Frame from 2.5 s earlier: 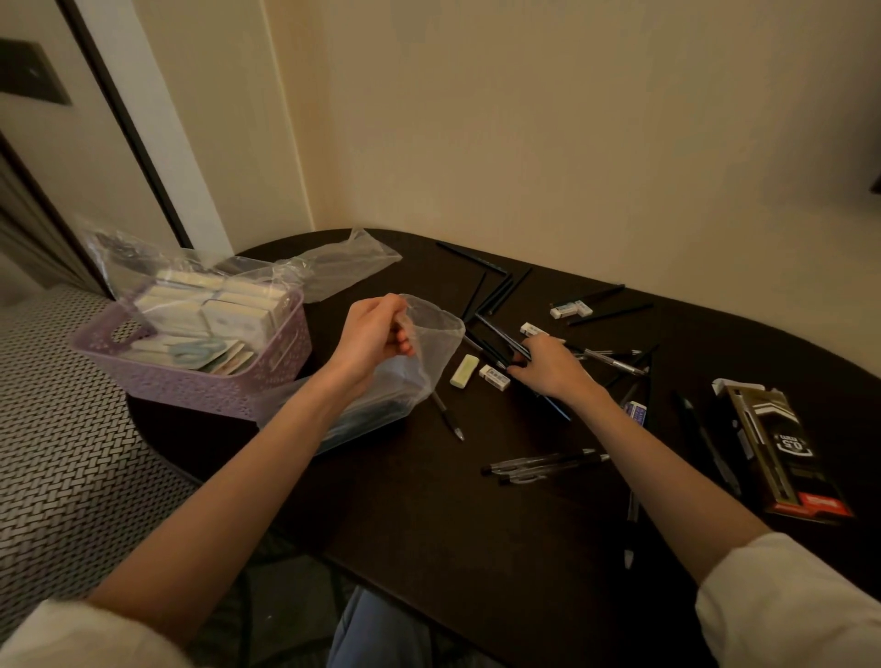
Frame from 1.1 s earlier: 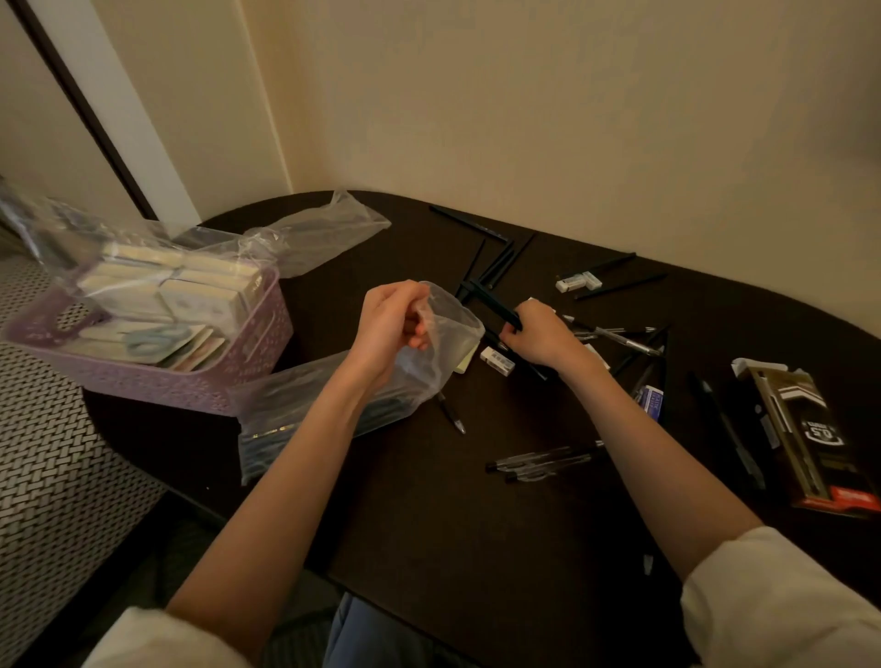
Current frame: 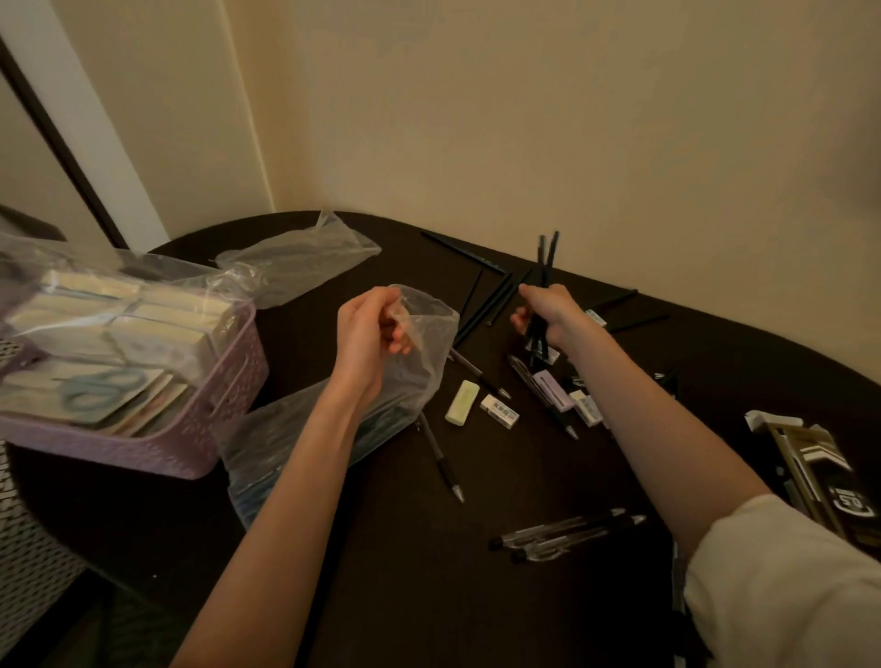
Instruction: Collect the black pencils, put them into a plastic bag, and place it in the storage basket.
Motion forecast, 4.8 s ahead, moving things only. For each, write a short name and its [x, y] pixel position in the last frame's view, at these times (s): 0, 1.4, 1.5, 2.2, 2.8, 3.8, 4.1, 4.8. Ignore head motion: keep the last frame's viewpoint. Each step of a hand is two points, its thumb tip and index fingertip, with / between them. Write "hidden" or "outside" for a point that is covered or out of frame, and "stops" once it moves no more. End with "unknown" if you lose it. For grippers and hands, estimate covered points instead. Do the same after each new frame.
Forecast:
translucent plastic bag with pencils: [369, 413] [396, 458] [393, 465] [410, 473] [398, 449] [387, 446] [352, 484] [392, 490]
bunch of black pencils: [542, 296] [594, 262] [605, 262] [563, 321] [556, 285] hidden hidden hidden
left hand: [398, 293]/[400, 318] [455, 337]/[460, 366] [461, 340]/[465, 371] [476, 322]/[477, 359] [476, 269]/[469, 323] [442, 289]/[451, 328] [498, 363]/[509, 397] [564, 409]/[572, 439]
right hand: [519, 293]/[521, 299] [572, 246]/[568, 239] [578, 248]/[575, 245] [526, 326]/[516, 360] [467, 326]/[483, 307] [563, 315]/[544, 306] [658, 419]/[642, 410] [734, 509]/[741, 494]

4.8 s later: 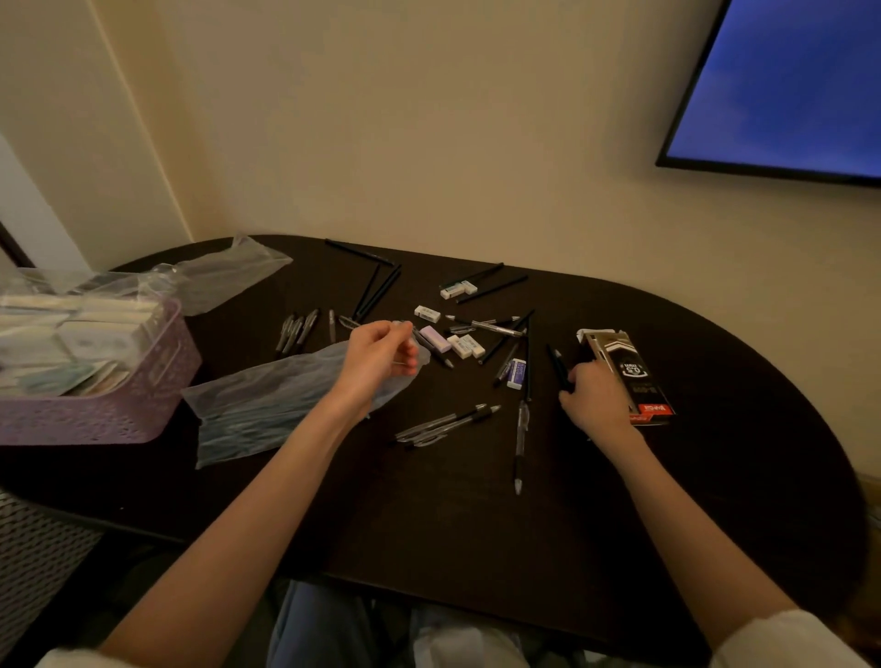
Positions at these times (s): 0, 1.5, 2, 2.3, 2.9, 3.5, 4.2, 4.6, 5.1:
translucent plastic bag with pencils: [296, 397] [294, 391] [291, 389] [294, 388] [295, 384] [294, 376] [292, 372] stops
bunch of black pencils: [564, 375] [499, 307] [481, 341] [490, 272] [482, 266] [477, 281] [476, 254] [473, 272] [483, 208]
left hand: [412, 325]/[419, 342] [405, 326]/[412, 342] [393, 321]/[401, 338] [397, 314]/[404, 332] [400, 311]/[408, 327] [394, 302]/[402, 320] [393, 291]/[401, 308] [392, 291]/[400, 308] [382, 295]/[392, 313]
right hand: [563, 391]/[568, 381] [497, 328]/[493, 321] [497, 348]/[490, 343] [482, 302]/[479, 294] [479, 268]/[472, 258] [485, 296]/[480, 282] [468, 254]/[480, 250] [479, 281]/[472, 271] [471, 198]/[467, 214]

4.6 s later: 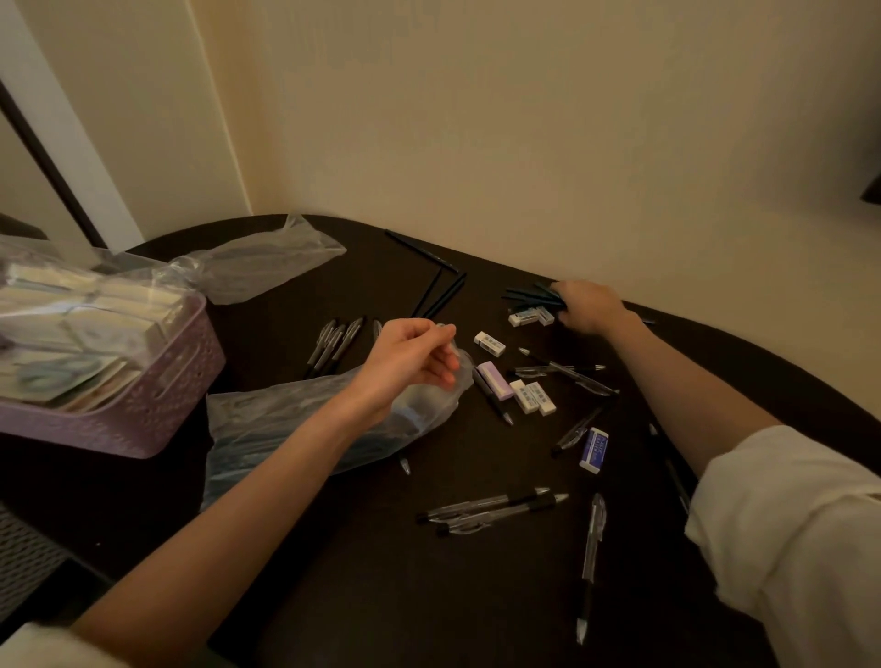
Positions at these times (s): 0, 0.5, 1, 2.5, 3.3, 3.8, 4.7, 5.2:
translucent plastic bag with pencils: [317, 410] [307, 423] [334, 464] [341, 455] [302, 437] [298, 410] [311, 413] [301, 415]
bunch of black pencils: [553, 299] [596, 235] [578, 358] [495, 354] [399, 360] hidden hidden hidden
left hand: [454, 327]/[460, 352] [441, 338]/[450, 364] [416, 362]/[423, 390] [417, 348]/[421, 382] [340, 309]/[331, 339] [306, 278]/[291, 306] [327, 321]/[341, 318] [333, 316]/[325, 317]
right hand: [560, 311]/[552, 297] [580, 218]/[572, 241] [547, 320]/[546, 361] [446, 364]/[440, 374] [366, 344]/[363, 373] [384, 340]/[382, 346] [401, 351]/[374, 351] [458, 302]/[441, 292]

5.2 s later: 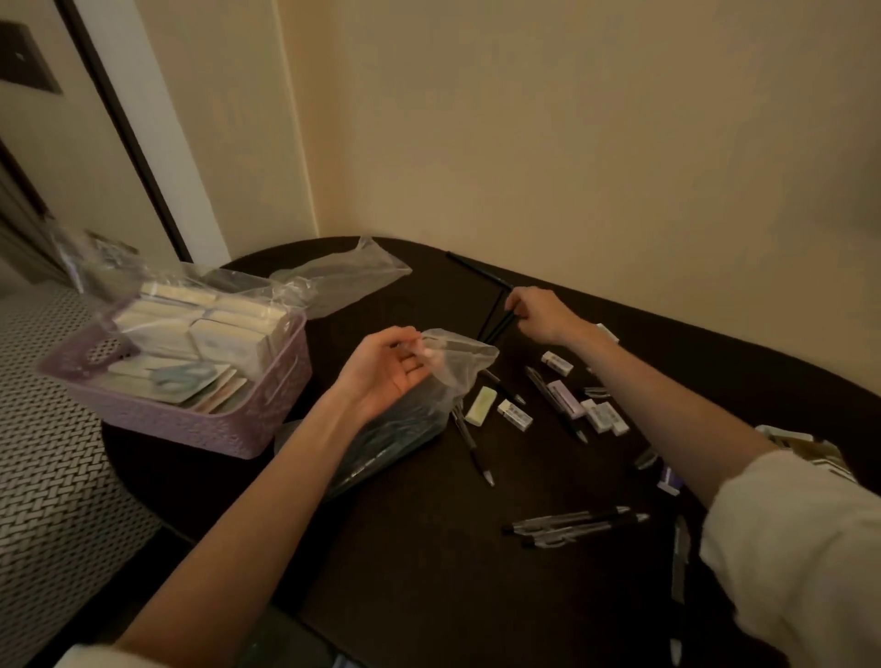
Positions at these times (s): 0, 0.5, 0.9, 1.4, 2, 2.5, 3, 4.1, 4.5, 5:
translucent plastic bag with pencils: [395, 424] [394, 413] [396, 414] [389, 417] [393, 412] [390, 415] [404, 427] [420, 441] [420, 445] [424, 450]
bunch of black pencils: [498, 311] [494, 308] [508, 298] [480, 292] [479, 259] [470, 270] [510, 280] [602, 429] [602, 418] [621, 350]
left hand: [424, 334]/[418, 334] [408, 329]/[401, 323] [405, 328]/[404, 321] [403, 328]/[402, 322] [405, 322]/[402, 327] [409, 324]/[407, 326] [427, 337]/[429, 335] [446, 348]/[446, 336] [450, 348]/[454, 344] [480, 349]/[482, 340]
right hand: [526, 322]/[508, 313] [516, 329]/[498, 303] [511, 314]/[491, 295] [485, 312]/[488, 300] [483, 266]/[491, 259] [469, 288]/[484, 277] [502, 296]/[511, 316] [562, 392]/[562, 428] [576, 382]/[567, 430] [579, 321]/[567, 338]

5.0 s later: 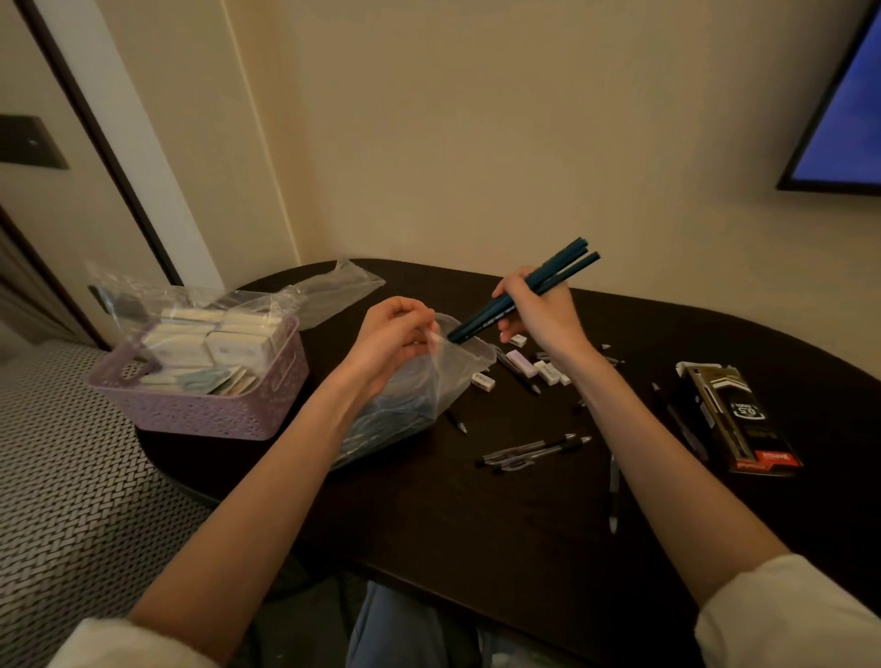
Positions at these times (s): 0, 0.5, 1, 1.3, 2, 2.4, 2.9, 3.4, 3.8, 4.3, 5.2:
translucent plastic bag with pencils: [402, 399] [385, 391] [376, 376] [370, 372] [386, 345] [393, 336] [400, 339] [392, 372] [396, 380] [398, 388] [397, 399]
bunch of black pencils: [523, 292] [469, 307] [443, 295] hidden hidden hidden hidden hidden hidden hidden hidden
left hand: [434, 315]/[436, 311] [422, 288]/[423, 282] [388, 264]/[389, 257] [371, 258]/[372, 254] [307, 236]/[299, 216] [339, 228]/[344, 233] [341, 217]/[343, 216] [366, 234]/[360, 242] [352, 252]/[367, 240] [333, 266]/[353, 268] [354, 296]/[367, 289]
right hand: [501, 283]/[495, 296] [469, 285]/[445, 311] [421, 292]/[420, 298] [443, 263]/[428, 255] [371, 230]/[356, 239] [422, 199]/[404, 213] [415, 260]/[407, 250] [414, 249]/[399, 260] [434, 262]/[410, 248] [453, 265]/[439, 280] [448, 286]/[426, 281]

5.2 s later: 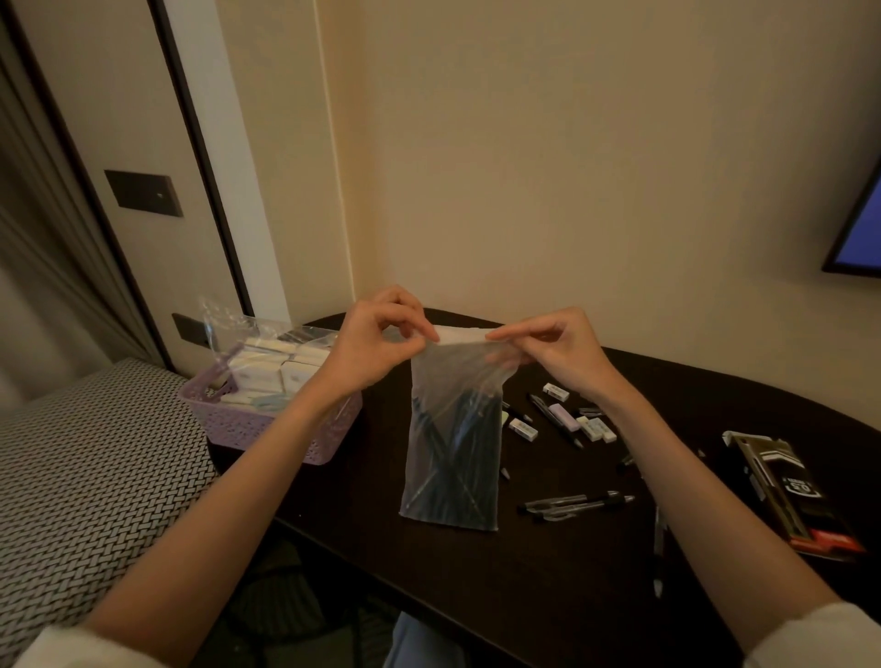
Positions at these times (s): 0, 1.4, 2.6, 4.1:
translucent plastic bag with pencils: [456, 434] [454, 439] [465, 430] [273, 387]
left hand: [425, 340]/[439, 334] [417, 356]/[431, 354] [411, 409]/[402, 387] [231, 399]/[251, 375]
right hand: [507, 337]/[490, 332] [500, 375]/[494, 362] [480, 353]/[464, 353] [312, 389]/[318, 383]

